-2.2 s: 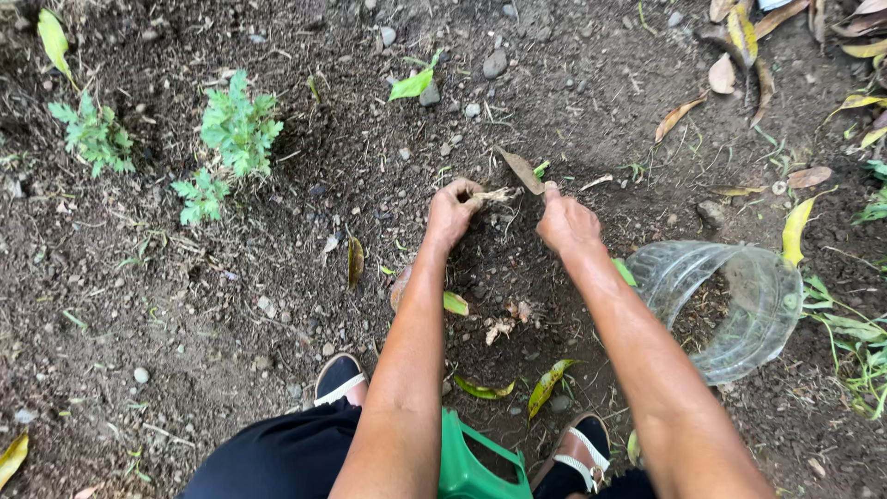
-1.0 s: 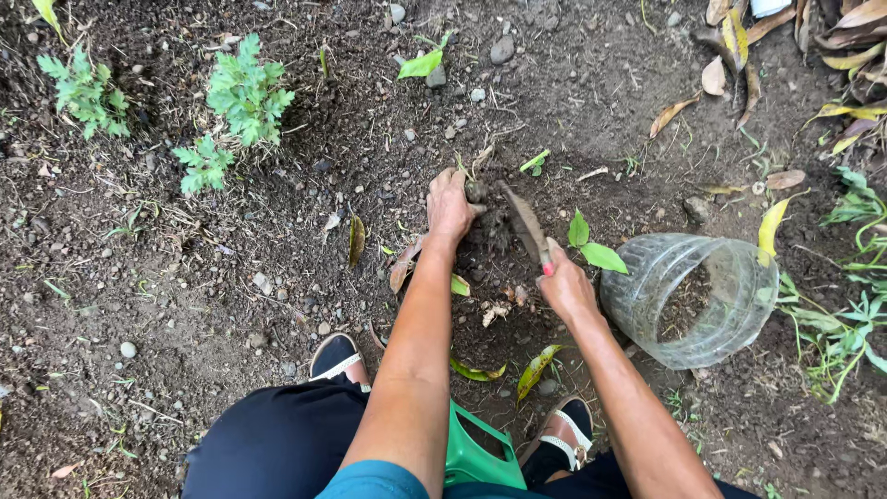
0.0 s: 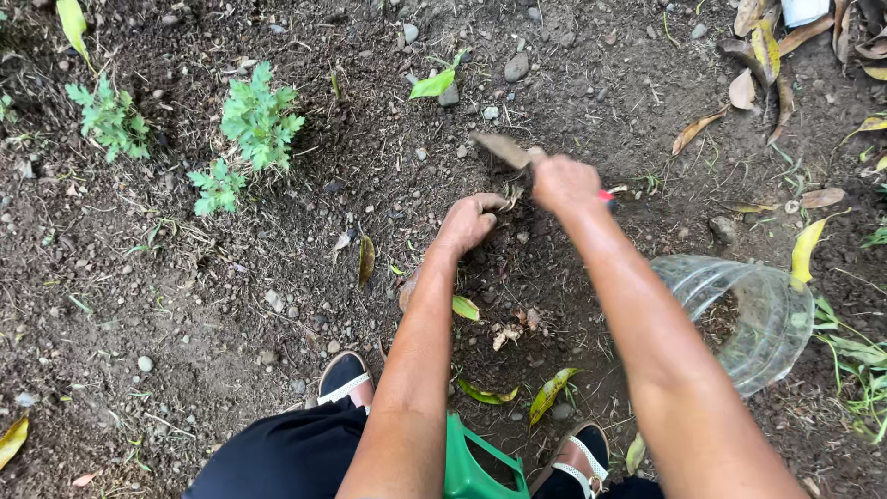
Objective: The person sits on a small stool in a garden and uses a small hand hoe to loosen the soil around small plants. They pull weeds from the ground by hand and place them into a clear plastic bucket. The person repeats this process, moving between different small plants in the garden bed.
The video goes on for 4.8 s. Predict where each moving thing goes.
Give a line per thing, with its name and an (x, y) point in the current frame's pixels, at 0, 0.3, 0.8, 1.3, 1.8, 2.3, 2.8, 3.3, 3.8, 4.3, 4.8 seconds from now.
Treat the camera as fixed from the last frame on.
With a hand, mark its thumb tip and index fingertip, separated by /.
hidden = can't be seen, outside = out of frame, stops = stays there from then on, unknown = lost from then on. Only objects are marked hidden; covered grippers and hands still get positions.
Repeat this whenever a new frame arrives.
hand trowel with red handle: (513, 154) (519, 194) (527, 199) (558, 220) (559, 247) (549, 248) (581, 236) (731, 280) (640, 271) (620, 294) (666, 279)
pale root piece with thin dry stem: (507, 202) (515, 200) (528, 195) (541, 190) stops
left hand: (490, 220)/(507, 202) (449, 195)/(455, 167) (472, 188)/(470, 167) (483, 203)/(478, 181) (467, 192)/(462, 178) (473, 203)/(472, 191) (514, 200)/(506, 192) (639, 256)/(654, 252) (595, 293)/(565, 261) (574, 278)/(562, 257) (610, 273)/(597, 248)
right hand: (551, 180)/(539, 160) (566, 220)/(541, 186) (575, 230)/(547, 202) (584, 264)/(580, 227) (573, 286)/(571, 271) (569, 279)/(561, 269) (598, 262)/(590, 257) (766, 319)/(759, 303) (644, 285)/(640, 288) (638, 306)/(637, 305) (698, 295)/(695, 296)

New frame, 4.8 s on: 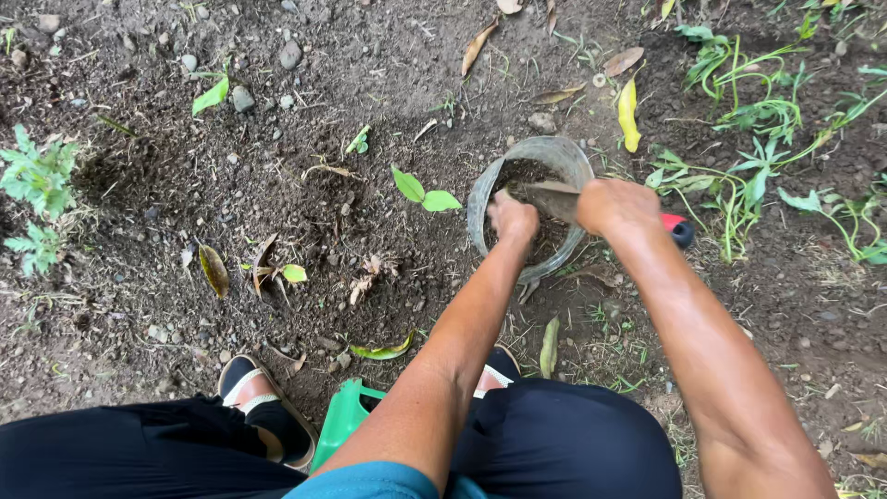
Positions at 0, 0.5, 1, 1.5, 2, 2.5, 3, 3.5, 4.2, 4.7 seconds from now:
hand trowel with red handle: (557, 201) (514, 221) (528, 222) (589, 176) (395, 217) (393, 207) (390, 212) (409, 213) (450, 230) (451, 216)
left hand: (521, 211)/(501, 190) (494, 222)/(473, 216) (499, 221)/(477, 203) (536, 163)/(515, 144) (355, 209)/(336, 194) (333, 210)/(323, 185) (331, 213)/(334, 193) (342, 215)/(350, 189) (414, 215)/(419, 213) (426, 225)/(427, 229)
right hand: (591, 206)/(594, 206) (540, 230)/(543, 232) (553, 227)/(558, 228) (620, 191)/(636, 187) (420, 219)/(425, 231) (422, 224)/(427, 214) (421, 231)/(427, 220) (437, 234)/(443, 228) (474, 241)/(481, 229) (477, 213)/(481, 213)

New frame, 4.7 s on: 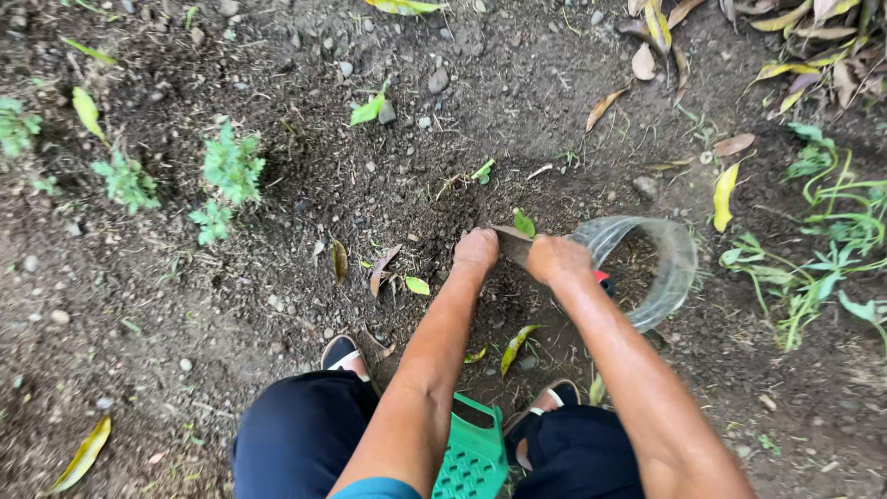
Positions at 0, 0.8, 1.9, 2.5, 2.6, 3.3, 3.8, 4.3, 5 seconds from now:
hand trowel with red handle: (516, 245) (494, 286) (483, 264) (480, 203) (480, 200) (471, 197) (473, 191) (474, 189) (465, 172)
short green stalk: (482, 171) (482, 171) (482, 171) (465, 125) (463, 119) (444, 133) (427, 140) (433, 134) (390, 147)
left hand: (488, 239)/(488, 241) (455, 276)/(453, 270) (438, 262)/(442, 250) (454, 129)/(453, 126) (456, 128)/(454, 126) (443, 134)/(444, 137) (430, 133)/(428, 140) (434, 154)/(447, 141) (414, 196)/(420, 192)
right hand: (540, 252)/(544, 250) (509, 309)/(516, 307) (511, 279)/(512, 271) (507, 222)/(507, 213) (508, 218)/(506, 211) (499, 211)/(503, 206) (497, 201)/(504, 199) (505, 207)/(507, 197) (480, 201)/(490, 193)

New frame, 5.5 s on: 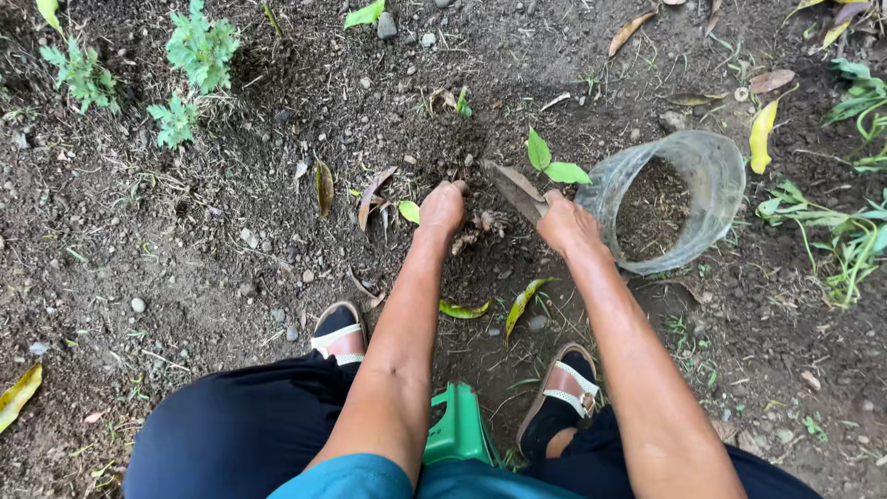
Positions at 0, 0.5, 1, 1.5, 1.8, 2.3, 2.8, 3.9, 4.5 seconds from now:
hand trowel with red handle: (523, 195) (529, 222) (530, 237) (523, 241) (524, 241) (519, 241) (521, 250) (513, 253) (526, 243)
knobby ginger-like root piece: (464, 240) (473, 223) (471, 216) (456, 241) (446, 243) (439, 241) (453, 251) (466, 234) (451, 232)
left hand: (455, 194)/(464, 189) (466, 239)/(472, 209) (473, 210)/(468, 214) (446, 195)/(449, 205) (455, 248)/(438, 233) (438, 228)/(426, 219) (458, 199)/(459, 199) (453, 239)/(452, 224) (443, 218)/(436, 220)
right hand: (553, 219)/(551, 204) (552, 244)/(557, 234) (548, 259)/(560, 241) (541, 267)/(551, 240) (550, 270)/(550, 249) (541, 266)/(545, 241) (543, 279)/(546, 250) (536, 274)/(532, 267) (547, 265)/(550, 250)

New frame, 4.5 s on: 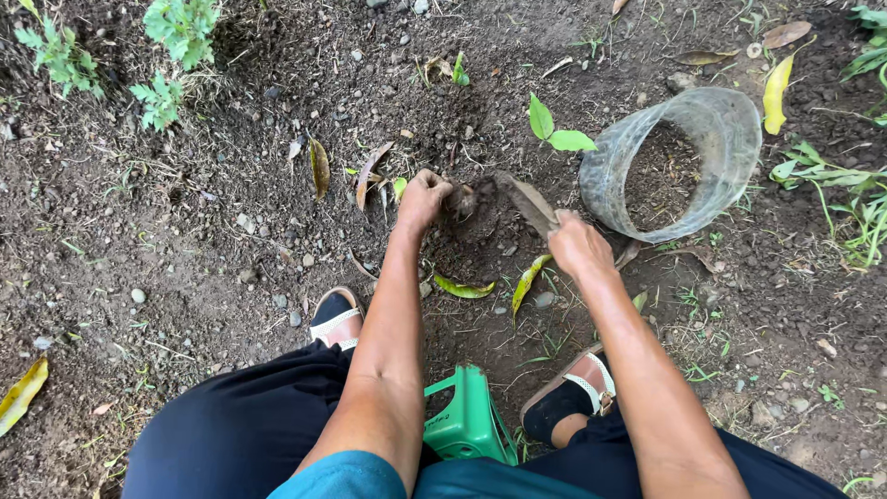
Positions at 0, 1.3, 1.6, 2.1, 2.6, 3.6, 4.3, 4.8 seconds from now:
hand trowel with red handle: (535, 209) (505, 226) (518, 215) (500, 220) (546, 235) (549, 212) (556, 242) (534, 285)
knobby ginger-like root piece: (460, 198) (458, 178) (451, 181) (471, 173) (481, 191) (478, 200) (484, 204) (487, 213)
left hand: (450, 187)/(443, 189) (452, 183)/(443, 171) (452, 184)/(440, 174) (477, 180)/(469, 158) (469, 217)/(477, 189) (474, 219)/(479, 202) (475, 221)/(486, 197) (480, 224)/(489, 204)
right hand: (557, 231)/(559, 217) (518, 246)/(520, 247) (546, 239)/(547, 238) (528, 246)/(528, 222) (572, 254)/(574, 249) (563, 231)/(574, 225) (566, 259)/(570, 252) (572, 288)/(554, 279)

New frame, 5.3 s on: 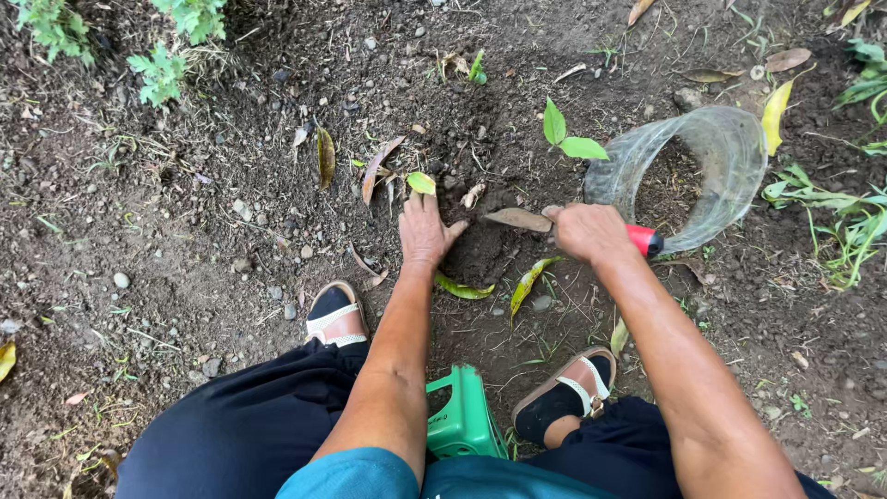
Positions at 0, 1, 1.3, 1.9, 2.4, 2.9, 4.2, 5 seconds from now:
hand trowel with red handle: (524, 220) (500, 201) (541, 214) (521, 247) (505, 230) (531, 218) (590, 183) (562, 187)
left hand: (465, 226)/(427, 184) (461, 235)/(438, 176) (452, 221)/(458, 176) (459, 247)/(436, 228) (483, 224)/(464, 221) (436, 230)/(429, 207) (498, 134)/(506, 112) (519, 163)/(522, 158)
right hand: (563, 223)/(546, 215) (536, 219)/(520, 198) (551, 242)/(559, 234) (527, 270)/(532, 266) (510, 272)/(523, 240) (536, 256)/(548, 224) (589, 217)/(589, 201) (578, 227)/(589, 194)

